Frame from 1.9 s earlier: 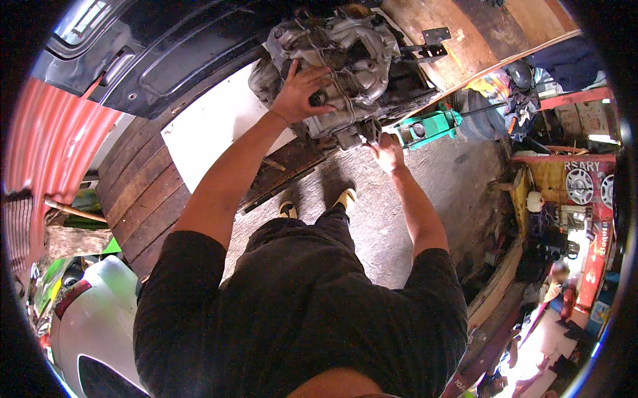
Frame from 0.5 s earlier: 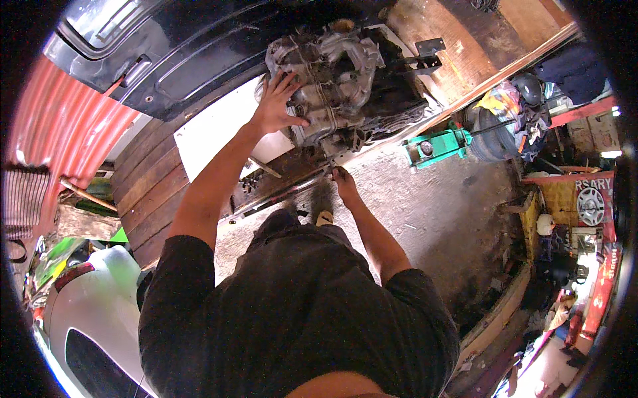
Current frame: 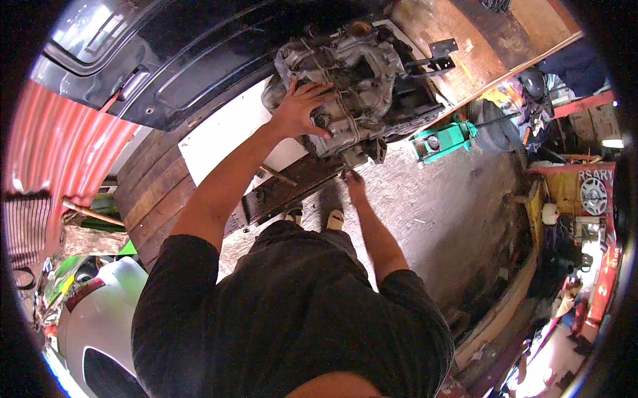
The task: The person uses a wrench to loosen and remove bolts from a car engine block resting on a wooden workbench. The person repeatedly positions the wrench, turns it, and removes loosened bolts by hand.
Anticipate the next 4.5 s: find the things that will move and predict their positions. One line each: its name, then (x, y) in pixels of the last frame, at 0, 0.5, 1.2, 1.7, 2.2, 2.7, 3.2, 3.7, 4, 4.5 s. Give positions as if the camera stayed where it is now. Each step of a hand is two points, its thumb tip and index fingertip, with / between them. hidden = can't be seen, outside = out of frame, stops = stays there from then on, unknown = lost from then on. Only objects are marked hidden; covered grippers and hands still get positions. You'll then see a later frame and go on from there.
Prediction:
silver combination wrench: (347, 170) (383, 179) (347, 179) (345, 179) (345, 178) (376, 168) (383, 167) (360, 183) (354, 183) (339, 179)
left hand: (328, 137)/(335, 95) (338, 139)/(347, 102) (334, 134)/(329, 88) stops
right hand: (346, 170)/(343, 169) (378, 181)/(387, 178) (349, 178)/(342, 187) (348, 176)/(340, 188) (348, 174)/(339, 185) (369, 167)/(371, 168) (381, 172)/(383, 164) (364, 183)/(365, 180) (354, 184)/(350, 191) (343, 180)/(330, 179)

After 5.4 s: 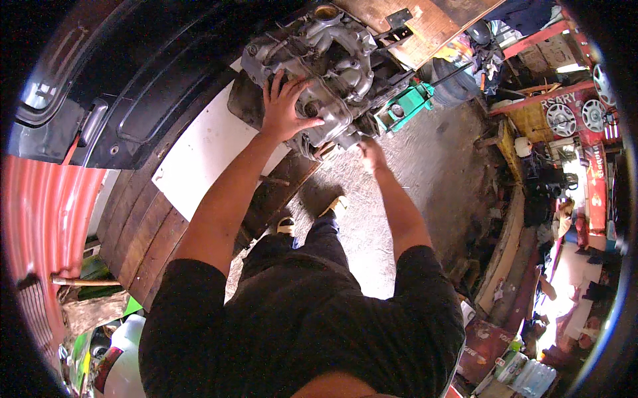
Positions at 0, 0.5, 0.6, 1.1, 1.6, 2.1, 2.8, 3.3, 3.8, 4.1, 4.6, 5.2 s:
silver combination wrench: (361, 145) (360, 169) (356, 168) (332, 167) (344, 158) (356, 168) (329, 168) (358, 148) (364, 144) (365, 143) (354, 175) (339, 166)
right hand: (352, 149)/(353, 142) (361, 171)/(362, 173) (357, 172)/(354, 181) (336, 165)/(323, 176) (345, 159)/(340, 162) (357, 169)/(361, 169) (333, 164)/(320, 176) (355, 153)/(355, 147) (362, 147)/(366, 148) (360, 147)/(363, 149) (354, 175)/(351, 187) (341, 167)/(333, 186)

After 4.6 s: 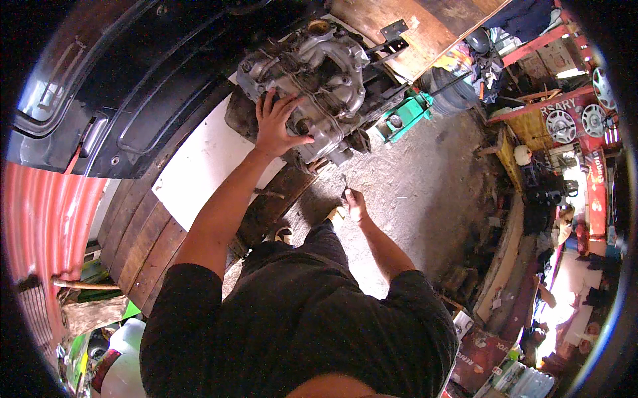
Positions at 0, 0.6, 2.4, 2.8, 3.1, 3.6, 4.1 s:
silver combination wrench: (346, 188) (330, 180) (335, 186) (321, 180) (330, 174) (359, 161) (339, 184)
right hand: (346, 189)/(344, 200) (333, 181)/(325, 200) (337, 188)/(333, 205) (325, 179)/(311, 192) (329, 174)/(320, 180) (355, 163)/(361, 156) (342, 186)/(338, 202)

